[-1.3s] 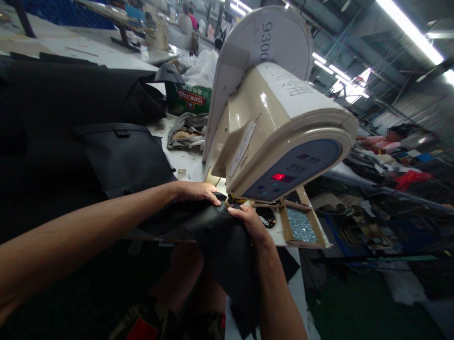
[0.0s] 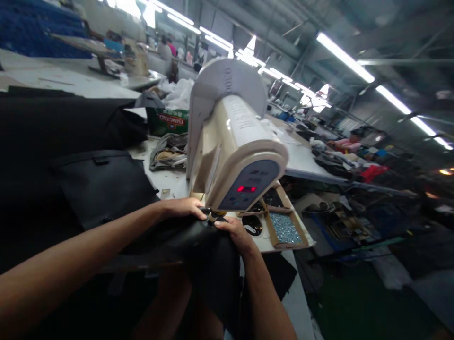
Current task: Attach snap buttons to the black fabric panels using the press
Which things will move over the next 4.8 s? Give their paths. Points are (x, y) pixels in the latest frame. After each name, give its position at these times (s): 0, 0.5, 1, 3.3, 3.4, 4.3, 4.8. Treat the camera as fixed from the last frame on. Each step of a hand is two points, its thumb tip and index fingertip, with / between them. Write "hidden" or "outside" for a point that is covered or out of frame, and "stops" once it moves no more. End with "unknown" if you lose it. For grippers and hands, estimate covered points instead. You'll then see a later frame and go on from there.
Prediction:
black fabric panel with snaps: (160, 231) (165, 235) (136, 229) (129, 245) stops
left hand: (207, 217)/(208, 216) (174, 240)/(180, 226) (162, 247)/(164, 237) unknown
right hand: (216, 224)/(214, 227) (205, 293)/(205, 284) (244, 200)/(242, 196) (280, 222)/(277, 221) (283, 220)/(278, 217) stops

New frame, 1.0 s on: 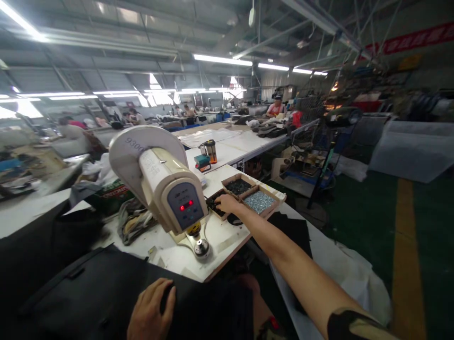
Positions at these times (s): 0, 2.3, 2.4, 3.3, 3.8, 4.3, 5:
black fabric panel with snaps: (142, 295) (142, 310) stops
small metal snap part: hidden hidden hidden hidden (254, 194) (251, 194) (199, 242)
right hand: (219, 205)/(215, 203) (254, 199)/(252, 200) (254, 196)/(252, 197) (252, 197)/(254, 198) (254, 196)/(255, 196) (249, 196)/(250, 194) (200, 241)/(199, 241)

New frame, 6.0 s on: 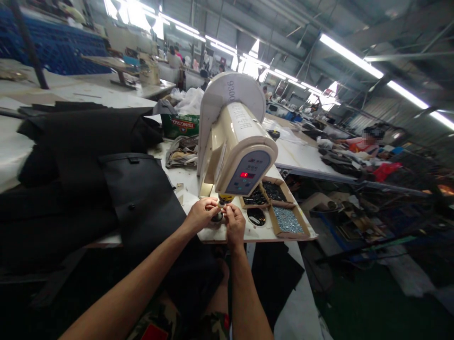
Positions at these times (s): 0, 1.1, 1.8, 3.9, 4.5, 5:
black fabric panel with snaps: (156, 217) (157, 231) (161, 243) (205, 231) (208, 233) (209, 233)
left hand: (222, 208)/(220, 211) (153, 207)/(171, 190) (158, 203)/(162, 194) unknown
right hand: (228, 208)/(226, 205) (230, 209)/(227, 207) (231, 218)/(225, 216) (222, 210)/(222, 215) stops

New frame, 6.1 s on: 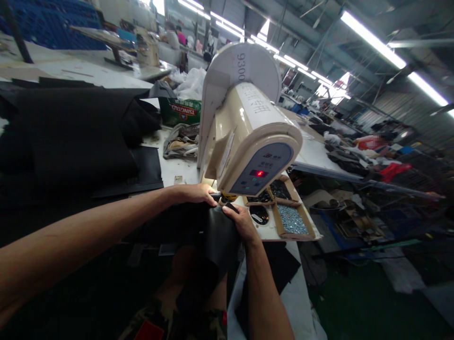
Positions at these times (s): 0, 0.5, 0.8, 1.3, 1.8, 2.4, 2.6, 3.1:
black fabric panel with snaps: (211, 236) (213, 236) (212, 238) (182, 244) (115, 220) (126, 207) (130, 205) (135, 211)
right hand: (224, 208)/(223, 214) (225, 209)/(223, 214) (226, 208)/(223, 213) (220, 281)/(210, 251) (179, 251)/(180, 242) (179, 220)/(181, 207) (166, 214)/(162, 203) (162, 209)/(160, 205)

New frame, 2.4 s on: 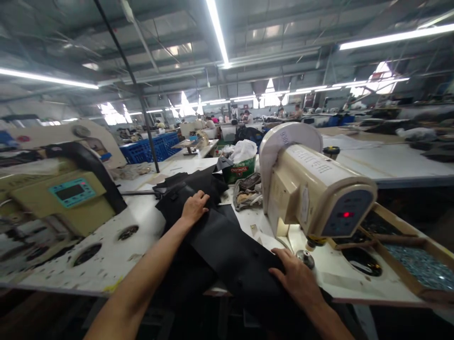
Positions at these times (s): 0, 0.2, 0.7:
left hand: (208, 210)/(209, 201) (206, 214)/(209, 212) (210, 218)/(211, 216)
right hand: (275, 268)/(271, 254) (262, 262)/(255, 251) (256, 258)/(253, 254)

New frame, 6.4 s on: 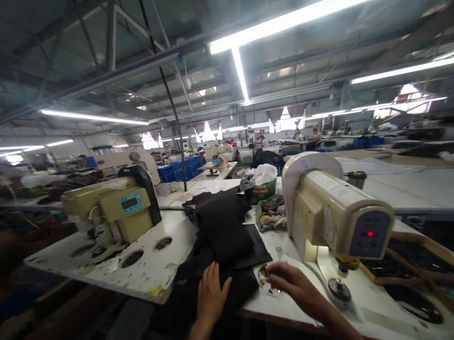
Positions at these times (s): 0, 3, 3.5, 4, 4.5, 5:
black fabric panel: hidden (262, 260) (262, 252) (260, 247) (258, 242) (253, 245)
left hand: (226, 278)/(218, 263) (250, 211)/(245, 211) unknown

